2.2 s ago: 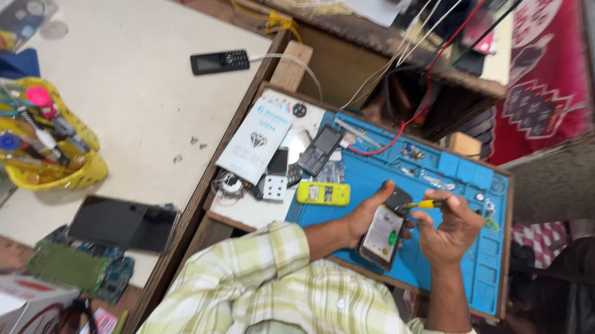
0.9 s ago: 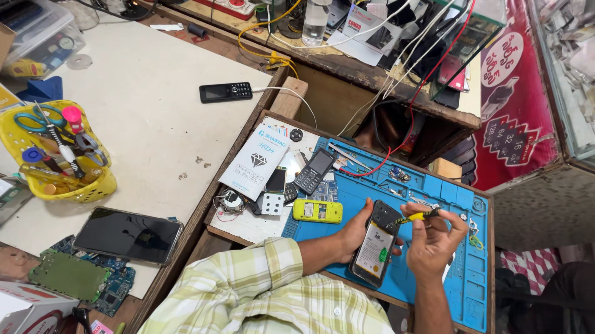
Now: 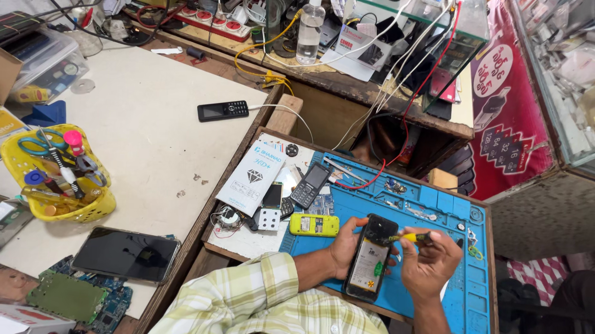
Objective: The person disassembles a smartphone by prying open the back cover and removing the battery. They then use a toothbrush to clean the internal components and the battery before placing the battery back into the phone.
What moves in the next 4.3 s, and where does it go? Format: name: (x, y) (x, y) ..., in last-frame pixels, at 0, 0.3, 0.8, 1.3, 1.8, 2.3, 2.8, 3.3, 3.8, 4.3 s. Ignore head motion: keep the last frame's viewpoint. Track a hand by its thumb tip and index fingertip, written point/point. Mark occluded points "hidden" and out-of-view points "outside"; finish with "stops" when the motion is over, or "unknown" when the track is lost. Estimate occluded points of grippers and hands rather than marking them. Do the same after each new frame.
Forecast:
opened smartphone with white battery: (370, 258) (370, 260) (365, 261) (366, 261) (366, 259) (364, 258) (362, 258) (362, 258) (363, 256) (339, 234)
yellow and black screwdriver: (410, 238) (405, 235) (399, 240) (397, 238) (395, 234) (395, 234) (394, 233) (394, 232) (422, 232) (458, 227)
black plastic phone back frame: (371, 255) (370, 257) (366, 259) (366, 258) (366, 257) (364, 255) (362, 256) (362, 255) (363, 254) (338, 232)
left hand: (365, 217)/(396, 237) (359, 211)/(395, 232) (354, 212)/(389, 228) (353, 211)/(387, 227) (349, 212)/(386, 224) (347, 212)/(383, 222) (346, 211)/(381, 222) (345, 209)/(381, 221) (345, 211)/(380, 224) (321, 191)/(355, 202)
right hand: (401, 240)/(433, 233) (398, 241)/(424, 231) (388, 244)/(420, 240) (386, 242)/(416, 236) (376, 240)/(420, 230) (375, 242)/(418, 232) (374, 239)/(417, 230) (372, 239)/(417, 229) (391, 238)/(452, 229) (433, 230)/(432, 226)

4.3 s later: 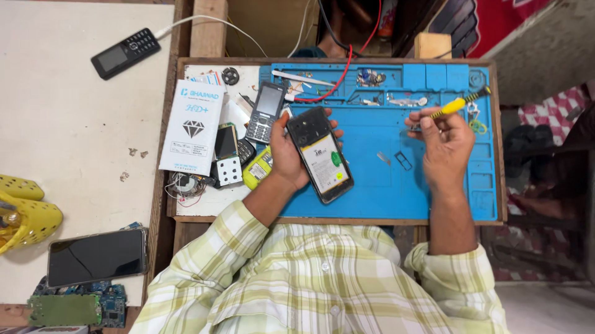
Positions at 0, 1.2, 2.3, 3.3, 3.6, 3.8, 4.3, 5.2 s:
opened smartphone with white battery: (320, 155) (239, 111) (343, 162) (336, 158) (333, 159) (333, 162) (335, 166) (339, 172)
yellow and black screwdriver: (454, 106) (355, 156) (398, 122) (396, 130) stops
black plastic phone back frame: (319, 153) (237, 110) (341, 160) (337, 158) (335, 159) (334, 161) (336, 165) (340, 169)
left hand: (285, 114)/(329, 112) (157, 94)/(204, 59) (302, 119)/(345, 114) (291, 113)/(341, 112) (290, 113)/(340, 113) (290, 113)/(341, 115) (296, 113)/(345, 119) (305, 122)/(352, 123)
right hand: (425, 117)/(423, 111) (353, 167)/(354, 161) (399, 134)/(410, 122) (359, 204)/(360, 192) (358, 205)/(358, 193) (358, 206)/(356, 190) (347, 211)/(340, 181) (354, 155)/(359, 151)

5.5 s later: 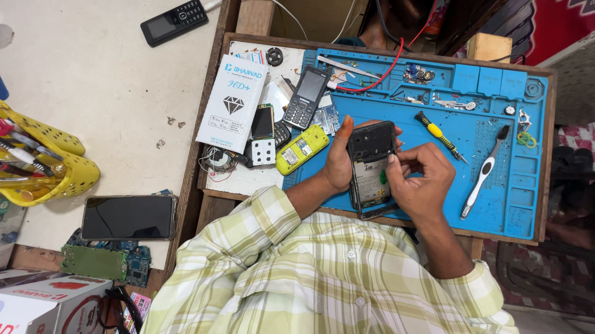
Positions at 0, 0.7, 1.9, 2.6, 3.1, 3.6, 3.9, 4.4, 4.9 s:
opened smartphone with white battery: (372, 171) (369, 164) (379, 171) (385, 175) (377, 159) (374, 159) (370, 151) (415, 142) (400, 146)
black plastic phone back frame: (376, 169) (442, 164) (455, 141) (429, 150) (417, 147) (407, 153) stops
left hand: (344, 115)/(394, 132) (338, 109)/(392, 128) (342, 108)/(408, 135) (343, 113)/(413, 139) (330, 110)/(392, 118) (330, 106)/(392, 116) (324, 103)/(378, 100) (381, 115)/(391, 118) (371, 111)/(399, 103)
right hand: (392, 155)/(398, 158) (450, 140)/(449, 141) (473, 126)/(475, 133) (442, 136)/(444, 124) (430, 146)/(438, 133) (385, 178)/(407, 150) (358, 195)/(379, 152) (464, 158)/(418, 134) (411, 180)/(418, 137)

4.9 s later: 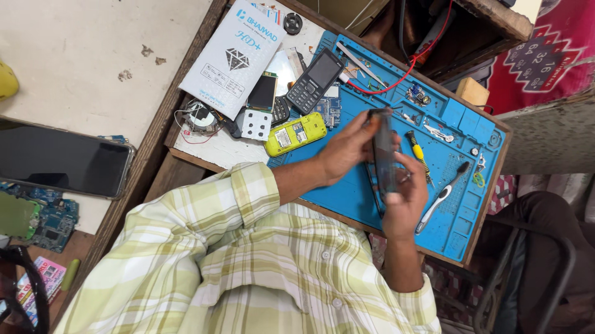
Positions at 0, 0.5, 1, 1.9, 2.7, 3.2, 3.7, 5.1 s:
opened smartphone with white battery: (385, 158) (368, 176) (363, 175) (357, 180) (351, 185) (353, 188) (354, 190) (360, 185)
left hand: (369, 116)/(391, 116) (355, 116)/(409, 159) (352, 119)/(401, 160) (349, 126)/(390, 166) (353, 128)/(386, 173) (361, 135)/(385, 185) (368, 146)/(386, 187) (377, 162)/(393, 173)
right hand: (391, 192)/(402, 154) (388, 171)/(402, 164) (383, 172)/(390, 169) (381, 178)/(388, 175) (390, 175)/(394, 173) (390, 181)/(394, 180) (394, 172)/(405, 167) (409, 166)/(401, 158)

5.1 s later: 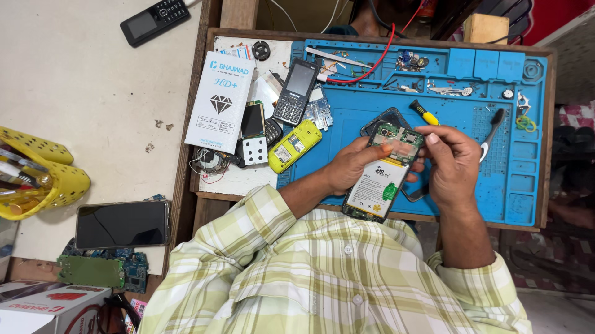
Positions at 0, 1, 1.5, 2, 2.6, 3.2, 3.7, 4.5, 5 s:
opened smartphone with white battery: (383, 173) (381, 167) (377, 156) (376, 157) (373, 152) (374, 149) (369, 143) (353, 131) (351, 128)
left hand: (390, 144)/(415, 149) (368, 120)/(412, 138) (352, 112)/(397, 117) (352, 117)/(398, 110) (343, 110)/(394, 106) (331, 106)/(393, 100) (323, 106)/(381, 100) (304, 102)/(352, 87) (302, 102)/(354, 80)
right hand: (431, 137)/(421, 131) (428, 141)/(425, 133) (396, 150)/(399, 137) (395, 149)/(389, 137) (378, 158)/(379, 136) (395, 149)/(403, 126) (382, 176)/(391, 160) (380, 166)/(382, 161) (392, 180)/(421, 134)

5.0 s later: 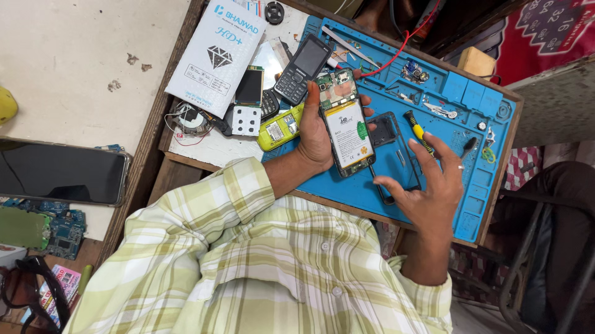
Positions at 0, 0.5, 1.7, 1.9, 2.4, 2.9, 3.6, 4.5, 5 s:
opened smartphone with white battery: (345, 122) (344, 123) (364, 150) (355, 138) (356, 136) (358, 132) (354, 134) (414, 141) (391, 138)
black plastic phone back frame: (392, 158) (392, 158) (434, 146) (437, 147) (437, 147) (426, 152) (408, 150) (388, 175) (388, 175)
left hand: (304, 83)/(358, 75) (303, 81)/(360, 75) (340, 95)/(396, 115) (321, 88)/(376, 105) (337, 94)/(363, 108) (320, 85)/(359, 94) (319, 83)/(365, 97) (359, 148)/(359, 129) outside
right hand: (370, 181)/(410, 143) (377, 186)/(403, 150) (458, 174)/(429, 137) (463, 177)/(429, 144) (460, 179)/(428, 145) (447, 182)/(420, 142) (383, 174)/(415, 143) (436, 144)/(423, 141) (406, 141)/(409, 127)

